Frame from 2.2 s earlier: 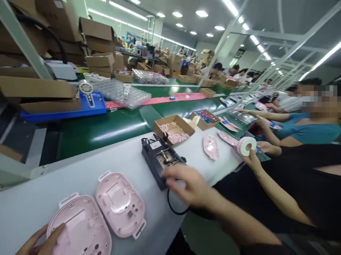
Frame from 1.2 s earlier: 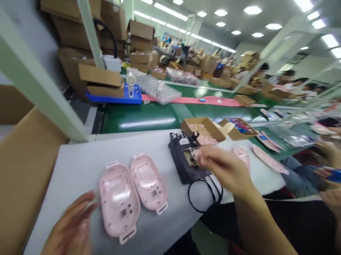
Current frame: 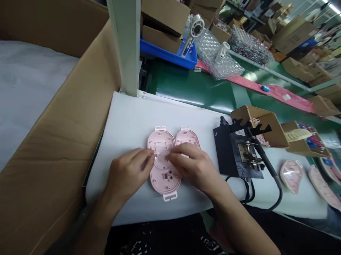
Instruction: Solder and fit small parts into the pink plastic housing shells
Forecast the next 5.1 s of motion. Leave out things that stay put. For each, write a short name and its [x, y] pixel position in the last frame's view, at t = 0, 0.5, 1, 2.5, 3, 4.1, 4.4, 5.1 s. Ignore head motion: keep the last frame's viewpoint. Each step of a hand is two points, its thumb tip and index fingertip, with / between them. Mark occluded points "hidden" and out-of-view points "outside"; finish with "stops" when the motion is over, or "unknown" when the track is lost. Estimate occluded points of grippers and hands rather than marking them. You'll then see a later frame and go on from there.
pink oval housing shell: [163, 161] [164, 162] [157, 145] [142, 145] stops
pink oval housing shell: [188, 145] [190, 154] [191, 153] [182, 163] [181, 163] [181, 162] [181, 161] [179, 170]
small pink plastic button piece: [167, 155] [188, 162] [197, 166] [185, 140] [186, 141] [188, 141] [188, 141] hidden
left hand: [153, 155]/[153, 154] [176, 213]/[170, 186] [174, 176]/[170, 161] [186, 148]/[183, 138] [182, 150]/[187, 142] [182, 148]/[187, 141] [184, 149]/[188, 141] [185, 153]/[188, 139]
right hand: [173, 158]/[167, 158] [192, 168]/[190, 166] [201, 172]/[200, 170] [192, 142]/[184, 139] [190, 144]/[186, 141] [193, 138]/[192, 129] [193, 139]/[192, 129] [185, 167]/[185, 162]

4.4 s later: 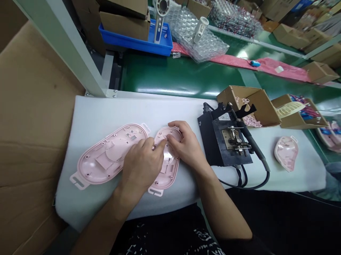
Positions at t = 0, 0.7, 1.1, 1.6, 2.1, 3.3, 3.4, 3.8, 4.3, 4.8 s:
pink oval housing shell: [111, 154] [111, 154] [111, 154] [111, 154] [111, 154] [111, 154] [111, 154] [111, 154] [119, 156] [122, 153]
pink oval housing shell: [166, 160] [157, 174] stops
small pink plastic button piece: [166, 139] hidden hidden hidden hidden [156, 145] stops
small pink plastic button piece: hidden [151, 161] [163, 162] [139, 178] [111, 158] [108, 217] [111, 225] [106, 205] [121, 141] [124, 141]
left hand: [161, 149]/[166, 140] [144, 160]/[158, 140] [161, 164]/[170, 162] [139, 169]/[139, 182] [109, 152]/[124, 165] [109, 215]/[108, 215] [112, 228]/[115, 223] [102, 195]/[118, 192] [114, 144]/[120, 140] [121, 145]/[125, 139]
right hand: [171, 136]/[169, 126] [154, 172]/[150, 168] [167, 164]/[164, 155] [147, 180]/[141, 179] [123, 162]/[115, 160] [139, 204]/[130, 198] [132, 215]/[123, 209] [130, 202]/[110, 204] [131, 137]/[125, 138] [131, 138]/[131, 140]

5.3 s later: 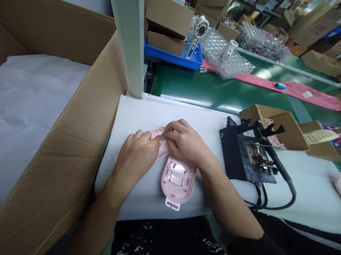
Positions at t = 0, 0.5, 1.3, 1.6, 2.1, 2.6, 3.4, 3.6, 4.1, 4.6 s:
pink oval housing shell: [156, 144] [154, 142] [148, 151] [157, 151] [159, 164] stops
pink oval housing shell: [179, 174] [179, 174] [181, 167] [191, 169] [188, 166] stops
soldering iron: [273, 154] [273, 154] [273, 154] [273, 154] [273, 154] [276, 151] [262, 169] [244, 175] [243, 173] [240, 169]
left hand: [157, 142]/[159, 139] [157, 143]/[159, 143] [148, 150]/[138, 148] [184, 174]/[174, 156] [277, 142]/[263, 142] [186, 169]/[187, 156] [184, 144]/[184, 144] [184, 145]/[184, 145] [185, 147]/[185, 147] [186, 147]/[185, 148]
right hand: [169, 138]/[162, 138] [166, 134]/[161, 132] [177, 200]/[174, 175] [204, 207]/[202, 192] [304, 186]/[290, 173] [281, 151]/[280, 145] [263, 165]/[259, 156] [235, 170]/[236, 165] [224, 165]/[229, 165] [221, 163]/[225, 164]

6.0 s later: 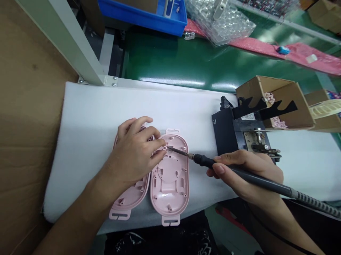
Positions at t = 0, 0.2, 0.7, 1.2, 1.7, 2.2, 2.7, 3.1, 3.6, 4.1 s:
pink oval housing shell: [132, 178] [132, 178] [132, 178] [132, 178] [132, 178] [132, 178] [132, 178] [132, 178] [132, 178] [120, 172]
soldering iron: [233, 170] [233, 170] [232, 172] [210, 167] [181, 162] [181, 160] [181, 157] [184, 158] [180, 158] [331, 135]
small pink plastic button piece: [124, 142] [124, 142] [124, 142] [124, 142] [124, 142] [124, 142] [124, 142] [124, 142] [124, 142] [115, 135]
left hand: [164, 147]/[165, 147] [163, 147]/[165, 147] [164, 147]/[165, 147] [120, 142]/[124, 135] [124, 143]/[131, 139] [124, 143]/[131, 138] [124, 144]/[131, 138] [124, 144]/[131, 138] [124, 144]/[131, 138] [115, 142]/[116, 130]

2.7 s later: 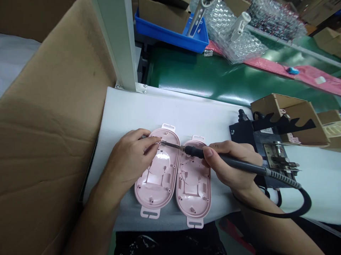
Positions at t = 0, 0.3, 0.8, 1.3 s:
soldering iron: [220, 158] [222, 159] [219, 159] outside
small pink plastic button piece: [160, 142] [160, 142] [160, 142] [154, 134]
left hand: [155, 143]/[162, 138] [155, 143]/[161, 139] [155, 143]/[161, 138] [156, 140]/[152, 130]
right hand: [202, 147]/[206, 155] [205, 148]/[207, 155] [200, 148]/[203, 155] [324, 144]/[336, 132]

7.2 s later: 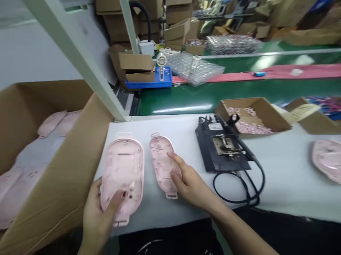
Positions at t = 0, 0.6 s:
pink oval housing shell: [123, 178] [141, 155]
pink oval housing shell: [165, 164] [178, 160]
left hand: [119, 185]/[110, 175] [127, 153]/[122, 144]
right hand: [174, 173]/[167, 153] [187, 163]/[188, 148]

